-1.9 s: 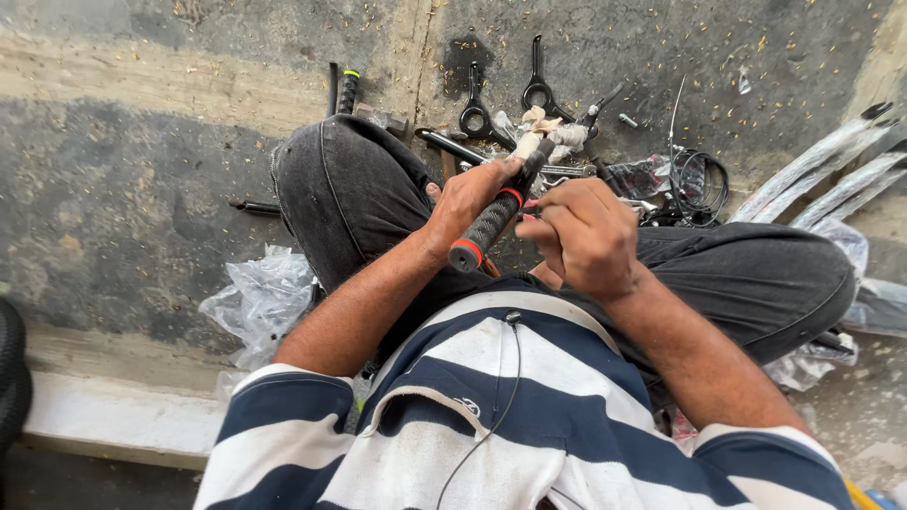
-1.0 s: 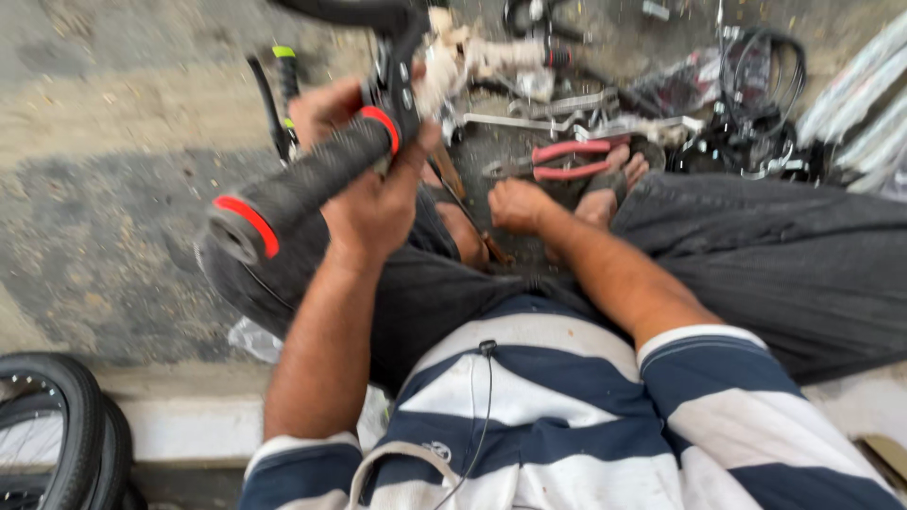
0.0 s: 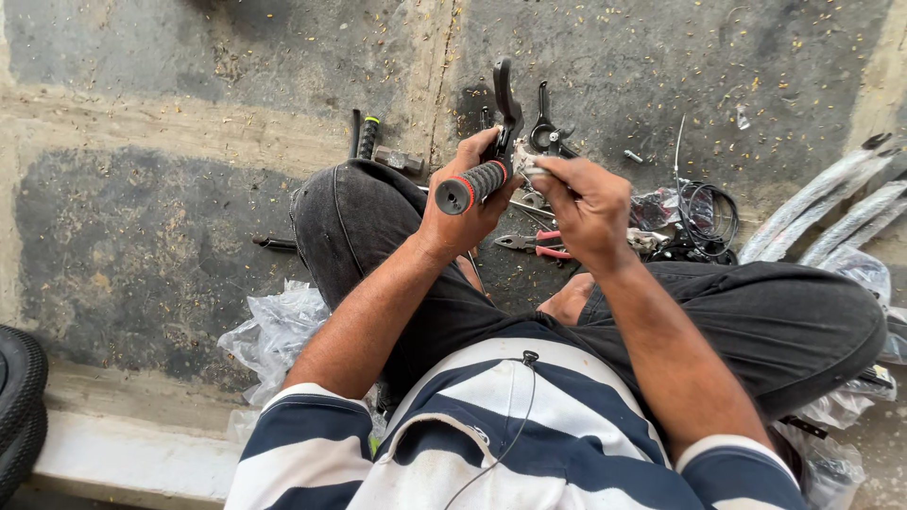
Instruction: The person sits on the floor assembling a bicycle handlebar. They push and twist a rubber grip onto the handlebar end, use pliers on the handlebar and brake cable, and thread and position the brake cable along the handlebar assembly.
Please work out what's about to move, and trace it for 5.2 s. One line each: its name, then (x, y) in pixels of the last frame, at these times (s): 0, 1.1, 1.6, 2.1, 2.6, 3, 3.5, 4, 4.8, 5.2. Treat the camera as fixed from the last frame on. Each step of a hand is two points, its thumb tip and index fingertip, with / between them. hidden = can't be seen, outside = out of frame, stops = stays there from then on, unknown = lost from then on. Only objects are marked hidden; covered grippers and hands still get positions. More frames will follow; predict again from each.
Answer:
wrapped handlebar with black and red grips: (507, 163) (516, 169) (440, 146) (244, 302) (221, 312) (207, 314) (225, 313) (257, 299) (266, 295) (239, 302)
metal hex key: (530, 159) (533, 166) (593, 203) (456, 247) (424, 238) (428, 249) (441, 251) (453, 254) (469, 246) (470, 249)
left hand: (519, 180)/(493, 127) (509, 186)/(503, 136) (419, 130)/(372, 92) (38, 330)/outside (41, 351)/outside (43, 360)/outside (98, 401)/(26, 402) (89, 371)/(16, 388) (106, 395)/(105, 372) (103, 378)/outside
right hand: (539, 179)/(543, 162) (542, 164)/(538, 175) (614, 211)/(606, 202) (468, 251)/(464, 236) (448, 243)/(433, 231) (442, 276)/(432, 239) (444, 227)/(463, 185) (453, 299)/(454, 252) (479, 233)/(473, 218) (471, 249)/(462, 232)

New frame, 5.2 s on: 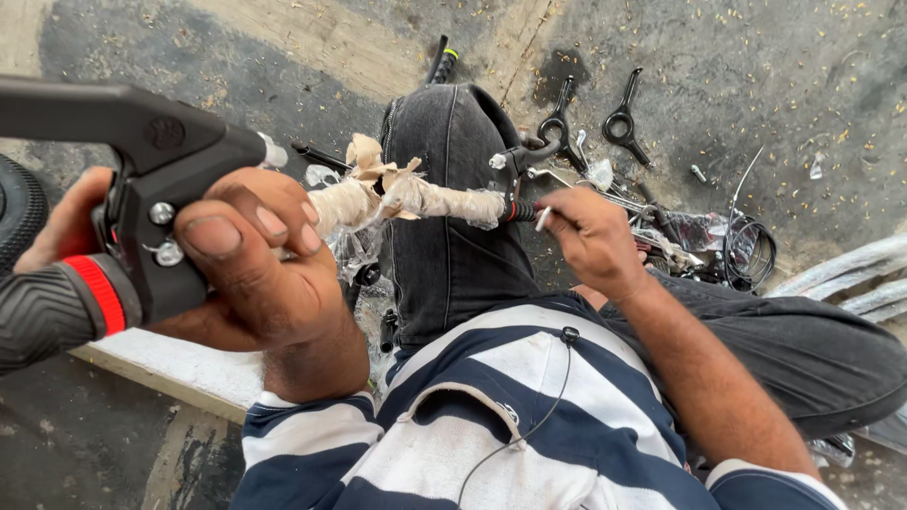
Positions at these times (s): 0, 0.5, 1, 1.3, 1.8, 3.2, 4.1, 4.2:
wrapped handlebar with black and red grips: (354, 198) (354, 206) (352, 201) (362, 199) (363, 202) (475, 125) (658, 146) (679, 140)
metal hex key: (541, 217) (520, 198) (510, 197) (513, 195) (508, 247) hidden (559, 232) (556, 231)
left hand: (210, 235)/(74, 236) (195, 214)/(81, 202) (186, 217)/(131, 185) (211, 221)/(159, 193) (232, 242)/(234, 215) (347, 121)/(349, 107) (553, 66)/(591, 78) (567, 62)/(608, 74)
right hand: (543, 217)/(539, 197) (526, 205)/(527, 188) (531, 205)/(517, 192) (515, 211)/(521, 207) (508, 243)/(522, 198) (605, 199)/(604, 200) (553, 240)/(561, 226) (552, 240)/(560, 226)

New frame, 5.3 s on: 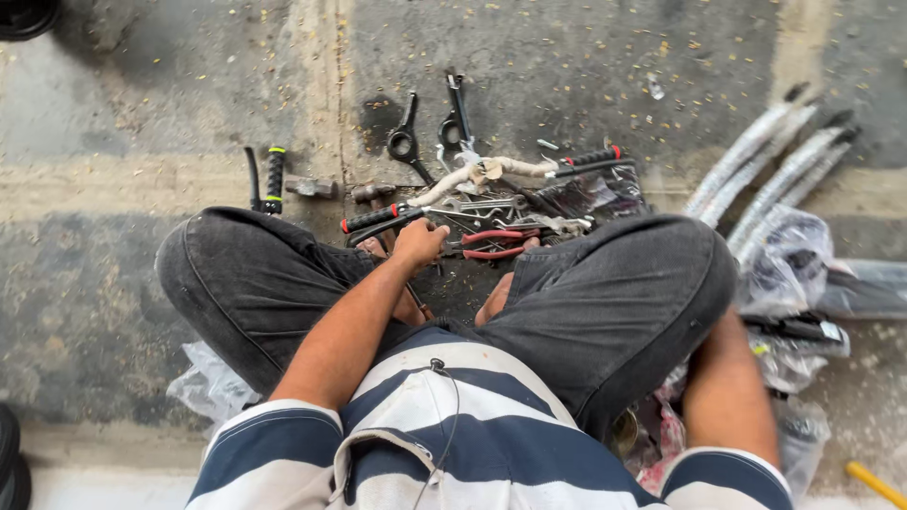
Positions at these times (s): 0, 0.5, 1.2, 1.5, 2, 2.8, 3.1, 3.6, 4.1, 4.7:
black brake cables: hidden (697, 177) (478, 197) (414, 217) (459, 147) (413, 119) (411, 142) (423, 130) (398, 91) (466, 132)
left hand: (449, 227)/(441, 238) (510, 200)/(509, 172) (441, 228)/(456, 210) (423, 202)/(417, 160) (418, 191)/(419, 176) (282, 103)/(311, 112) (263, 119)/(306, 109) (368, 127)/(355, 121) (396, 123)/(407, 117) (456, 159)/(459, 157)
right hand: (650, 219)/(657, 218) (744, 186)/(702, 198) (503, 224)/(494, 213) (462, 314)/(436, 231) (476, 212)/(482, 190) (494, 210)/(492, 191) (487, 213)/(484, 204) (480, 215)/(477, 198) (446, 230)/(451, 199) (454, 201)/(450, 182)

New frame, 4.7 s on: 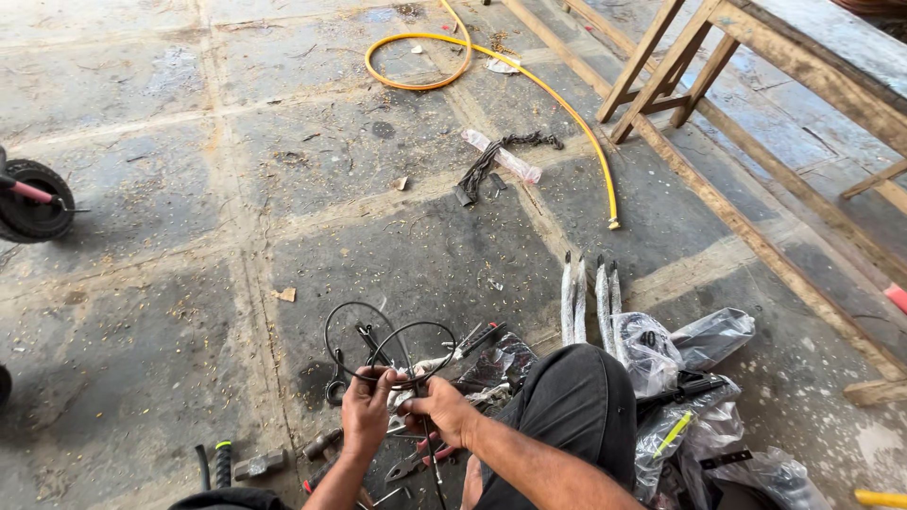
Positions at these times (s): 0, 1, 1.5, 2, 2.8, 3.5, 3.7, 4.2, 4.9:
black brake cables: (390, 347) (390, 367) (435, 335) (420, 338) (374, 390) (372, 455) (398, 410) (369, 335) (360, 331)
thin silver brake wire: hidden hidden hidden hidden hidden hidden hidden (502, 361) (556, 348)
left hand: (390, 364)/(391, 364) (401, 412)/(405, 405) (347, 388)/(350, 384) (390, 369)/(387, 353) (330, 343)/(346, 330) (321, 403)/(264, 413) (428, 412)/(434, 402) (418, 436)/(415, 430) (388, 432)/(380, 430)
right hand: (399, 393)/(391, 382) (419, 366)/(416, 382) (447, 337)/(443, 336) (430, 360)/(423, 340) (448, 367)/(435, 378) (440, 426)/(430, 418) (448, 413)/(438, 402) (534, 341)/(530, 329) (596, 319)/(593, 301)

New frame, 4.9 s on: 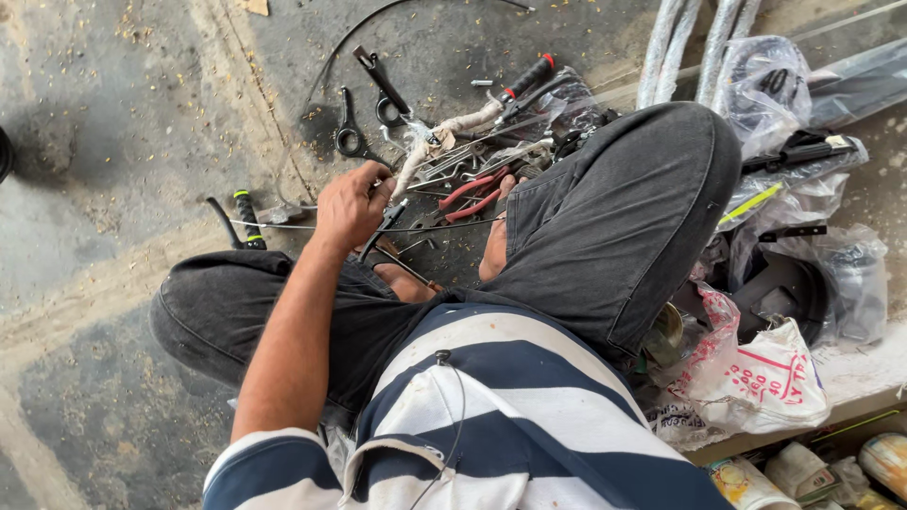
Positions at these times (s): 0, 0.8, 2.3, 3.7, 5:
wrapped handlebar with black and red grips: (437, 137) (437, 137) (437, 137) (464, 136) (403, 61)
black brake cables: (340, 50) (346, 77) (538, 10) (322, 91) outside
thin silver brake wire: (624, 88) hidden (635, 43) (405, 181) hidden
left hand: (391, 184)/(384, 180) (401, 189)/(398, 185) (505, 124)/(495, 135) (235, 79)/(245, 95) (421, 83)/(317, 22)
right hand: (710, 38)/outside (623, 67)/(609, 58) outside (427, 203)/(391, 180) (392, 87)/(382, 35)

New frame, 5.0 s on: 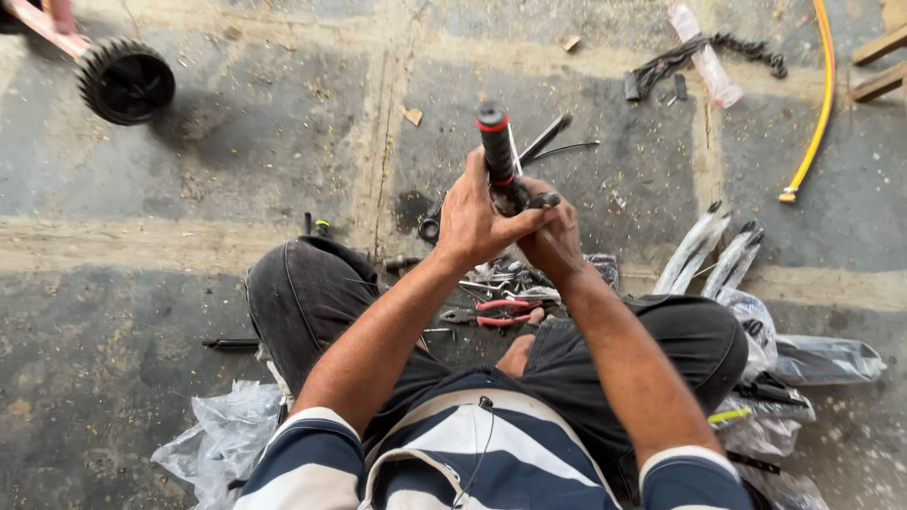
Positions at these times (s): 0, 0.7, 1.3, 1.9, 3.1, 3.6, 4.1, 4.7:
wrapped handlebar with black and red grips: (510, 198) (496, 219) (501, 217) (498, 213) (490, 192) (491, 180) (496, 174) (497, 188)
thin silver brake wire: hidden (660, 327) (624, 332) (622, 328) (529, 128) (528, 80) (546, 92) (515, 191)
left hand: (544, 213)/(495, 152) (524, 201)/(485, 178) (528, 206)/(492, 177) (526, 202)/(489, 176) (485, 133)/(458, 129) (484, 124)/(458, 123) (488, 120)/(461, 121) (501, 133)/(470, 129)
right hand: (507, 208)/(515, 178) (601, 269)/(620, 273) (568, 246)/(580, 249) (558, 246)/(570, 248) (473, 242)/(479, 226) (479, 217)/(473, 216) (474, 205)/(465, 205) (510, 193)/(517, 177)

